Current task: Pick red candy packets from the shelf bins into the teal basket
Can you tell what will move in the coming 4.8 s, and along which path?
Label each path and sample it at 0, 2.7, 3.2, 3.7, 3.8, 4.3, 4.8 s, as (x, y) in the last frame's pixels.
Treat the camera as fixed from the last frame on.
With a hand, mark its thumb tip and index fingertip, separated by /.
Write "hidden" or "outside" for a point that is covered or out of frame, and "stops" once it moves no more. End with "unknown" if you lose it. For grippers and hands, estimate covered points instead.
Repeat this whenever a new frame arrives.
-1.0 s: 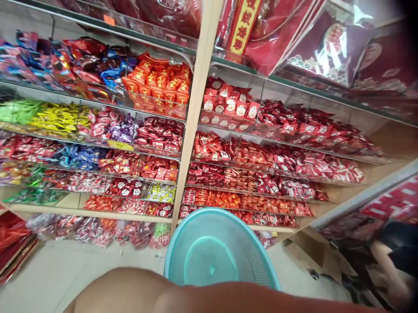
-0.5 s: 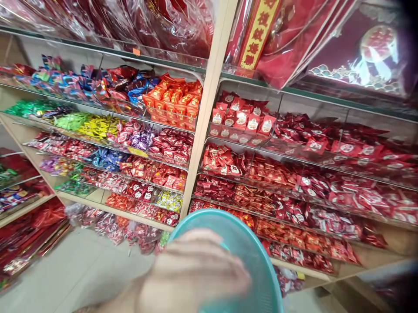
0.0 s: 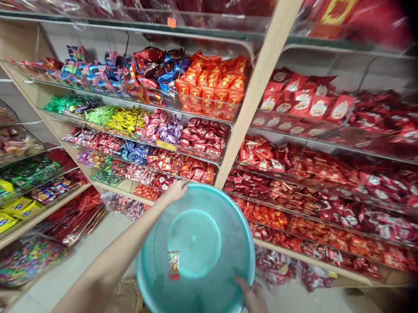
teal plastic basket: (195, 248) (179, 222) (185, 225) (131, 222) (131, 223) (141, 212) (155, 209)
small gold and red candy packet: (174, 265) (161, 235) (168, 240) hidden hidden hidden hidden
left hand: (187, 187)/(189, 184) (180, 180)/(176, 182) (184, 179)/(176, 181) unknown

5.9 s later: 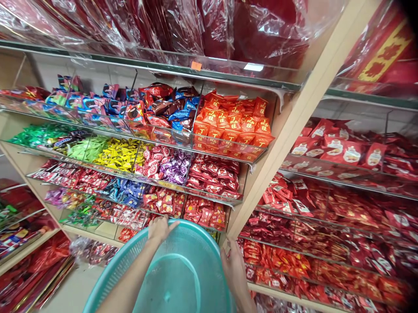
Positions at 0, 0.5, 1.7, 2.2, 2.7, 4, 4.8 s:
bunch of red candy packets: hidden hidden hidden hidden hidden (204, 215) outside
right hand: (222, 247)/(225, 234) (214, 218)/(220, 210) (224, 219)/(222, 209) unknown

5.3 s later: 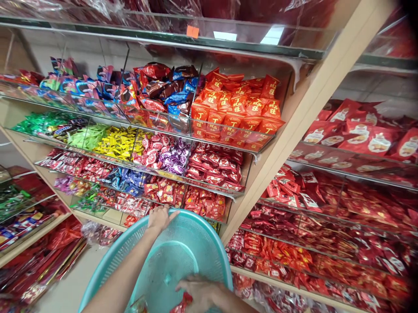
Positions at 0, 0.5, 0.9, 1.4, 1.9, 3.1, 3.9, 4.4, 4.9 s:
teal plastic basket: (165, 276) (166, 279) (158, 270) (159, 260) (159, 262) (158, 270) stops
bunch of red candy packets: (182, 304) (189, 312) (179, 302) hidden hidden hidden hidden hidden hidden
small gold and red candy packet: (139, 307) (141, 309) (134, 294) hidden hidden (135, 292) (135, 293) hidden hidden
left hand: (178, 209)/(168, 209) (183, 208)/(173, 209) (180, 207)/(172, 207) (180, 202)/(172, 202) (179, 204)/(173, 204) stops
right hand: outside/(177, 293) outside/(189, 311) (185, 303)/(183, 300) (192, 242)/(192, 236) (214, 214)/(213, 216) outside outside/(158, 305) (210, 213)/(215, 210) (220, 212)/(221, 203)

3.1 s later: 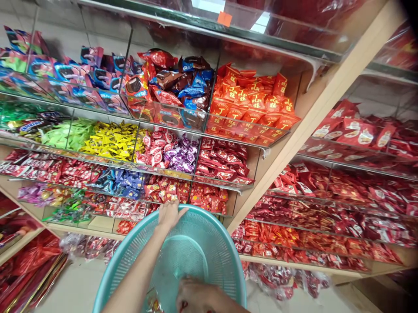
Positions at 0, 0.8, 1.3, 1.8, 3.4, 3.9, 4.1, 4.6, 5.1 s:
bunch of red candy packets: hidden hidden hidden hidden hidden hidden hidden (204, 195) (193, 254)
right hand: outside outside/(175, 309) (219, 208)/(221, 204) (228, 206)/(227, 197) (201, 279)/(197, 271) unknown

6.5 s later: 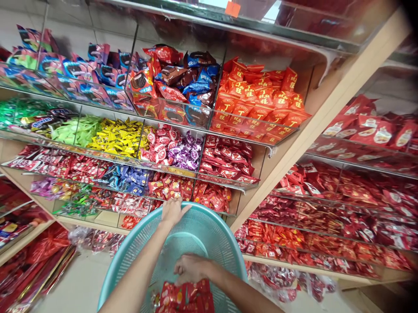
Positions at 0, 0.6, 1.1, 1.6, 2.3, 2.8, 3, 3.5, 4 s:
bunch of red candy packets: hidden hidden hidden hidden (212, 198) (198, 279) (199, 287) (195, 285) hidden
right hand: (178, 284)/(175, 278) (215, 203)/(216, 197) (217, 200)/(217, 198) (200, 202)/(201, 203) (207, 199)/(208, 200) (196, 279)/(196, 273) (198, 292)/(198, 283) (190, 287)/(189, 280) unknown

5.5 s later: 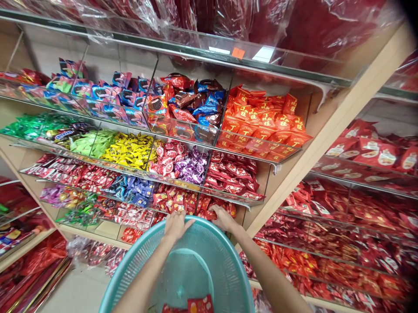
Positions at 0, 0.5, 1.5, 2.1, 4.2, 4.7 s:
bunch of red candy packets: hidden hidden (207, 202) (216, 218) (187, 312) hidden
right hand: (214, 220)/(209, 212) (217, 205)/(217, 204) (203, 202)/(206, 200) (213, 216)/(216, 212) outside (221, 218)/(227, 214)

